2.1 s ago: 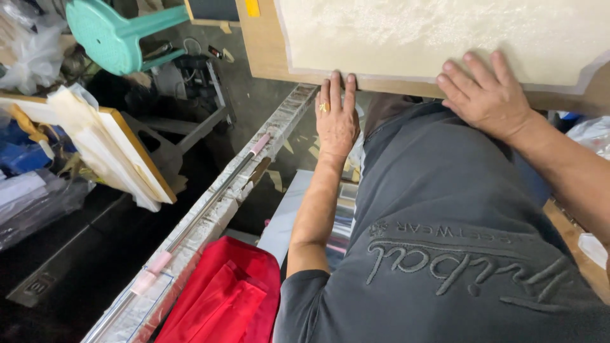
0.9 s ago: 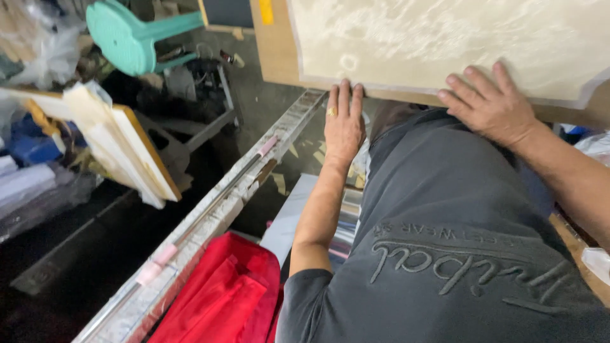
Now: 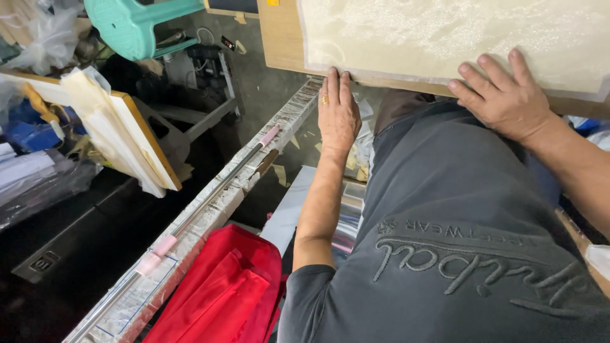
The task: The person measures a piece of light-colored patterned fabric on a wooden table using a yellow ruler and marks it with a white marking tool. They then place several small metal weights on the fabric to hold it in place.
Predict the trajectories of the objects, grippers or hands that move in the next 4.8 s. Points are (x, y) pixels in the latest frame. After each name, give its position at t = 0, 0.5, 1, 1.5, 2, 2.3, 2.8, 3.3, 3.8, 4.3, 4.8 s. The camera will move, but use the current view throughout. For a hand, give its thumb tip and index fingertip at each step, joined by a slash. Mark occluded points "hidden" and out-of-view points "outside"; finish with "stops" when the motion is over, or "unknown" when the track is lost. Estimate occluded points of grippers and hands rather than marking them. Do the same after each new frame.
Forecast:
yellow ruler: (273, 3) (273, 3) (273, 3) (273, 3) (273, 3) outside outside outside outside outside outside
left hand: (348, 97)/(343, 74) (352, 93)/(348, 72) (400, 36)/outside outside outside outside outside outside outside outside outside
right hand: (455, 92)/(452, 82) (466, 87)/(458, 81) (536, 18)/outside outside outside outside outside outside outside outside outside

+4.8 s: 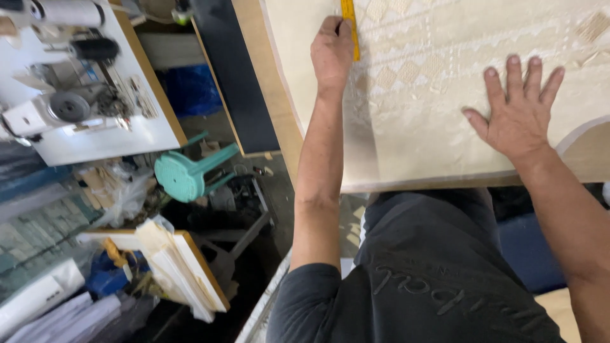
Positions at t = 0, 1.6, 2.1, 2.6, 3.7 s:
yellow ruler: (349, 21) (381, 163) (382, 178) (399, 160) hidden
left hand: (345, 25)/(349, 34) (389, 204)/(388, 204) (388, 208)/(388, 209) (397, 212)/(397, 208) outside

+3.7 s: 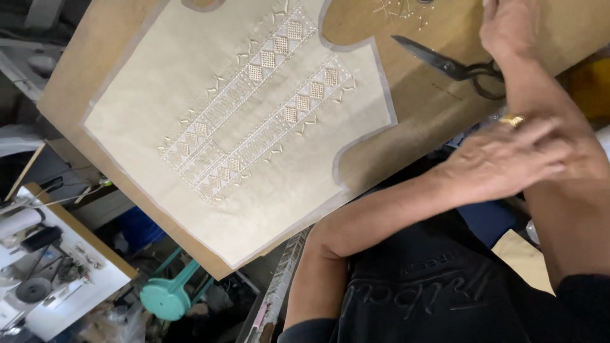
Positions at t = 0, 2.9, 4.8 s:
left hand: (554, 169)/(558, 160) (313, 109)/(297, 89) (336, 187)/(327, 178)

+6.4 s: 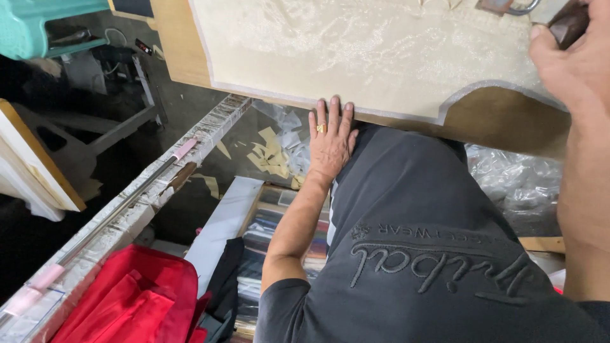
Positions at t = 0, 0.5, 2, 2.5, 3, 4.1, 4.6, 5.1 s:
dark brown padlock: (568, 25) (530, 26) outside hidden hidden outside stops
left hand: (357, 129)/(351, 104) (368, 133)/(372, 110) (316, 114)/(309, 90) (353, 119)/(352, 91) (386, 138)/(395, 116) (428, 129)/(436, 114) (445, 131)/(456, 114) (481, 130)/(495, 108)
right hand: (541, 28)/(562, 11) (508, 31)/(534, 32) outside unknown

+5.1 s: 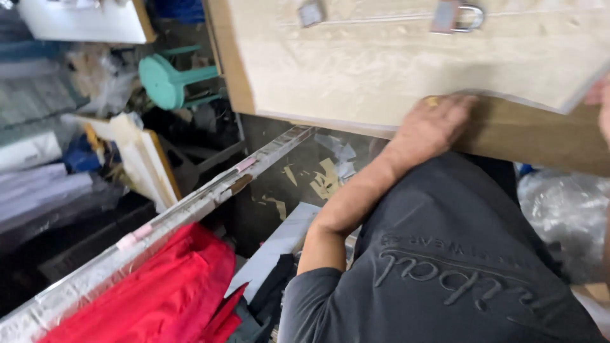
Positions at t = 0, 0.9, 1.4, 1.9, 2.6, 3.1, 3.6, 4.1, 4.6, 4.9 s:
left hand: (465, 122)/(472, 99) (284, 105)/(285, 102) (261, 101)/(262, 96) (237, 99)/(240, 96) (259, 104)/(260, 104) (259, 102)/(260, 103) (254, 97)/(256, 101) (262, 102)/(265, 103) (263, 97)/(266, 92) (298, 92)/(302, 87)
right hand: (579, 79)/(571, 90) (304, 100)/(304, 100) (303, 109)/(306, 99) (292, 130)/(295, 121) (272, 122)/(275, 106) (270, 117)/(272, 102) (272, 114)/(270, 102) (279, 115)/(273, 102) (268, 109)/(273, 102) (378, 101)/(384, 102)

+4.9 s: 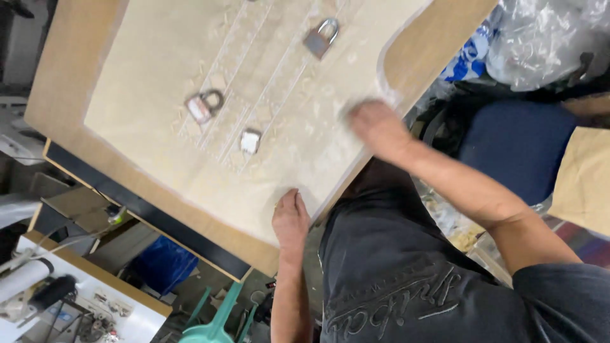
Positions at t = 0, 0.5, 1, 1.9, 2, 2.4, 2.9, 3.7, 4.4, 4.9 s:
sewing pin: hidden hidden hidden (344, 176) (336, 190) hidden hidden hidden hidden hidden
left hand: (297, 196)/(296, 189) (357, 145)/(356, 138) (368, 124)/(366, 119) (347, 190)/(342, 185) (339, 203)/(334, 197) (306, 224)/(307, 224) (306, 219)/(303, 222) (307, 213)/(307, 216) (346, 160)/(343, 153) (371, 140)/(369, 136)

